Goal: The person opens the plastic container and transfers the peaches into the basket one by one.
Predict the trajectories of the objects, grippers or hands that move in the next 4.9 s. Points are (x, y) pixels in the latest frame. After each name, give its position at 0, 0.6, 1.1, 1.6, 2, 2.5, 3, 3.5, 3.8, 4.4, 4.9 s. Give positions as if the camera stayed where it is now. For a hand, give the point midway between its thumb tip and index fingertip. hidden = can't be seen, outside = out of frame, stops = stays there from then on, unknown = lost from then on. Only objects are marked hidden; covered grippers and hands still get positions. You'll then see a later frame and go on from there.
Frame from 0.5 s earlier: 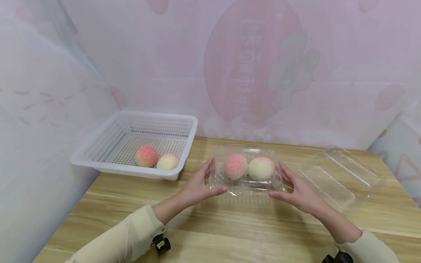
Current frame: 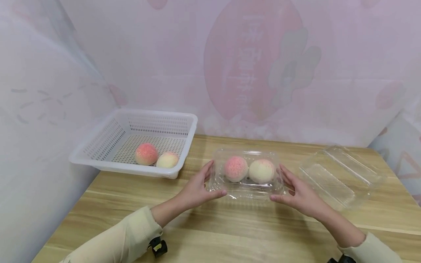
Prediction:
right hand: (269, 178) (268, 180) (269, 184) (269, 183) (252, 174) (214, 178) (212, 184) stops

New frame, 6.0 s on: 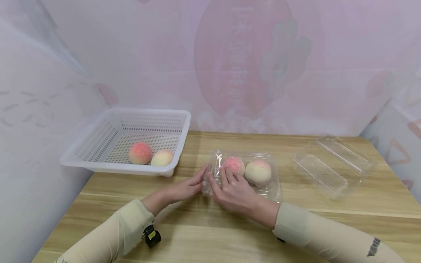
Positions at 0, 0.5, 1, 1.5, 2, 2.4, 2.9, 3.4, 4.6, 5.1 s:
clear plastic clamshell container: (243, 178) (247, 169) (246, 169) (246, 169) (247, 168) (247, 167) (242, 169) (244, 170) (243, 166) (243, 163)
pink speckled peach: (233, 169) (236, 163) (235, 162) (235, 163) (236, 162) (236, 160) (233, 163) stops
pale yellow peach: (258, 172) (260, 167) (259, 164) (258, 165) (259, 164) (259, 163) (256, 169) stops
left hand: (202, 172) (207, 178) (210, 174) (209, 170) (211, 167) (212, 164) (205, 164) (207, 165) stops
right hand: (204, 182) (209, 174) (215, 176) (249, 166) (264, 167) (266, 169) (262, 175) (266, 166) (268, 128) (265, 128)

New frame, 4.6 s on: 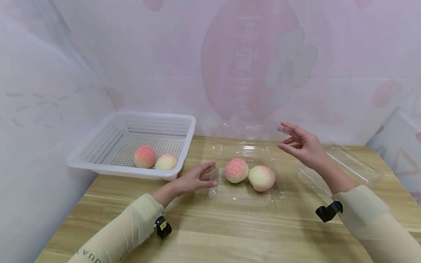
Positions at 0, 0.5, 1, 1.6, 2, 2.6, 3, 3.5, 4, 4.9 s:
left hand: (211, 172) (211, 172) (211, 172) (211, 172) (211, 171) (208, 167) (216, 158) (229, 163) (233, 168) (233, 175)
right hand: (273, 134) (269, 134) (266, 135) (265, 142) (267, 151) (264, 164) (264, 167) stops

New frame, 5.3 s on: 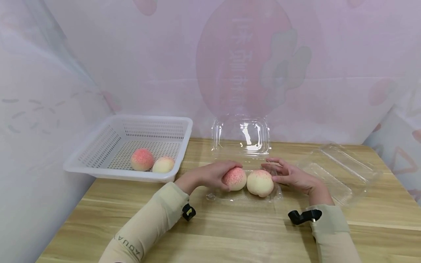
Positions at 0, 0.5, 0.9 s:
pink speckled peach: (234, 178) (232, 173) (217, 165)
left hand: (230, 178) (227, 173) (213, 164)

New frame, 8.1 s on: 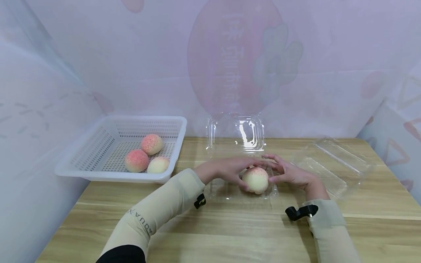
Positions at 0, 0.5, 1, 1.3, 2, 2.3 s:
pale yellow peach: (255, 180) (256, 182) (256, 184) (253, 184) (250, 172) (241, 154)
left hand: (252, 176) (250, 180) (251, 183) (250, 184) (244, 171) (235, 154)

